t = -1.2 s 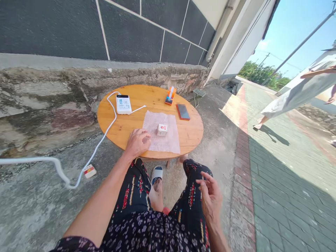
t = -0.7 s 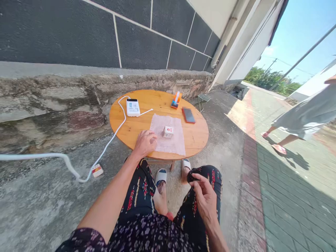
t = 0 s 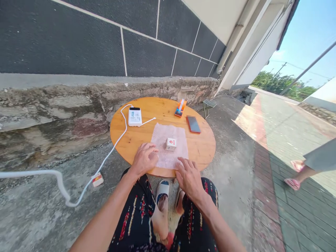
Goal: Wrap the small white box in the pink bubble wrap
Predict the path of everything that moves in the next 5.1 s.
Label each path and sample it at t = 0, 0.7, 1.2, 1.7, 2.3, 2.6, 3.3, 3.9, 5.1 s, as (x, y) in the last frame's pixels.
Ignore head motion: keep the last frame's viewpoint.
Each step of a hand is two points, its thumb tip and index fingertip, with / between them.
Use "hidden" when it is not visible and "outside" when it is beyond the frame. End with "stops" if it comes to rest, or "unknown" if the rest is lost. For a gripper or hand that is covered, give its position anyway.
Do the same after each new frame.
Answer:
left hand: (156, 155)/(159, 153) (165, 155)/(168, 157) (167, 157)/(170, 159) (171, 148)/(172, 150) (172, 145)/(173, 147) (171, 144)/(171, 144) (160, 142)/(159, 140) (159, 148)/(150, 148) (165, 145)/(163, 148)
right hand: (178, 171)/(175, 166) (180, 147)/(179, 137) (177, 149)/(173, 140) (178, 146)/(175, 139) (192, 145)/(184, 140) (189, 146)/(189, 139) (177, 147)/(173, 148) (176, 149)/(174, 149) (174, 151)/(172, 149)

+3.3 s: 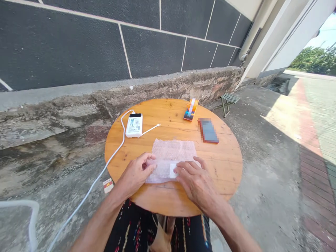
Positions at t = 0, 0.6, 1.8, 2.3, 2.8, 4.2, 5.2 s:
small white box with red logo: (175, 170) (174, 171) (171, 173) (170, 173) (170, 173) (173, 177) (175, 175)
pink bubble wrap sheet: (173, 162) (171, 160) (171, 158) (172, 158) (174, 156) (180, 157) (184, 162)
left hand: (157, 165)/(157, 160) (153, 176)/(146, 169) (163, 170)/(161, 172) (165, 169)/(162, 172) (163, 169)/(161, 171) (167, 178)/(174, 178) (170, 175)/(168, 183)
right hand: (179, 175)/(174, 174) (179, 176)/(175, 176) (176, 179)/(173, 176) (176, 178)/(172, 175) (175, 178)/(171, 174) (178, 177)/(173, 161) (214, 178)/(213, 175)

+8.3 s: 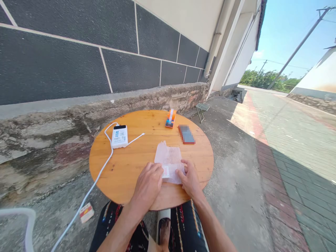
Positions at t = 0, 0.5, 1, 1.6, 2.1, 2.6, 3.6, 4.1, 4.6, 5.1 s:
pink bubble wrap sheet: (169, 163) (169, 163) (169, 164) (170, 163) (169, 163) (169, 162) (162, 160) stops
left hand: (161, 173)/(163, 177) (161, 173)/(163, 177) (161, 173)/(163, 178) (160, 173)/(163, 178) (160, 173)/(165, 174) (159, 174)/(167, 171) (160, 174)/(167, 174) (158, 177)/(166, 174) stops
right hand: (179, 170)/(181, 162) (179, 170)/(181, 162) (179, 171)/(181, 161) (179, 170)/(181, 160) (179, 169)/(181, 159) (178, 166)/(180, 157) (166, 165)/(168, 156) (169, 180)/(169, 163) (169, 173)/(169, 162) (167, 173)/(160, 164)

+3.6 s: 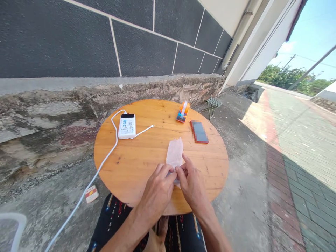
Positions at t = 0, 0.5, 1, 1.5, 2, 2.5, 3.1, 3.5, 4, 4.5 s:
right hand: (178, 168)/(180, 156) (182, 187)/(184, 166) (183, 177)/(182, 164) (179, 176)/(172, 165) (184, 183)/(181, 160) (188, 158)/(178, 158) (192, 160)/(177, 155) (193, 155)/(186, 156) (190, 149)/(190, 155) (182, 151)/(177, 150)

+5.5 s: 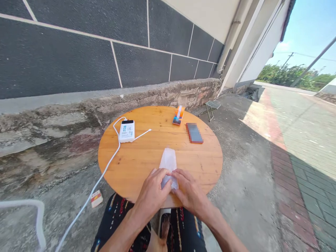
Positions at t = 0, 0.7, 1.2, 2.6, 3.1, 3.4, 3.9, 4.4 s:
small white box with red logo: (169, 183) (168, 176) (168, 180) (167, 183) (168, 178) (168, 170) stops
left hand: (169, 180)/(173, 177) (167, 161)/(162, 174) (167, 184)/(171, 175) (166, 186)/(172, 176) (167, 177)/(168, 176) (163, 169)/(164, 160) (165, 174)/(169, 165) (165, 175)/(169, 166)
right hand: (178, 189)/(169, 176) (171, 175)/(173, 176) (173, 182)/(168, 176) (168, 169)/(166, 177) (170, 190)/(167, 172) (169, 177)/(168, 166) (171, 165)/(170, 171) (173, 157)/(171, 158)

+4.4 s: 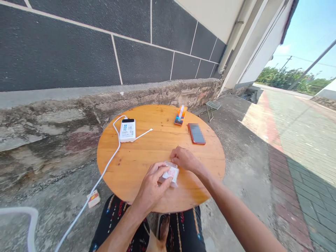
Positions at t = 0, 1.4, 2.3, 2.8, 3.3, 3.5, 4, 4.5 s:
small white box with red logo: (170, 174) (166, 174) (165, 164) (165, 163) (164, 165) (165, 166) (164, 166) (167, 166)
pink bubble wrap sheet: (170, 174) (166, 174) (165, 165) (166, 164) (164, 166) (165, 167) (164, 167) (167, 168)
left hand: (168, 178)/(171, 169) (169, 175)/(168, 162) (164, 167)/(163, 158) (165, 169)/(164, 158) (163, 167)/(161, 158) (162, 168)/(160, 158) (158, 167)/(154, 157) (155, 171)/(151, 159)
right hand: (174, 159)/(172, 160) (179, 179)/(165, 170) (216, 156)/(213, 150) (206, 153)/(202, 151) (210, 174)/(199, 169) (223, 178)/(213, 177) (230, 190)/(227, 189) (238, 208)/(227, 205)

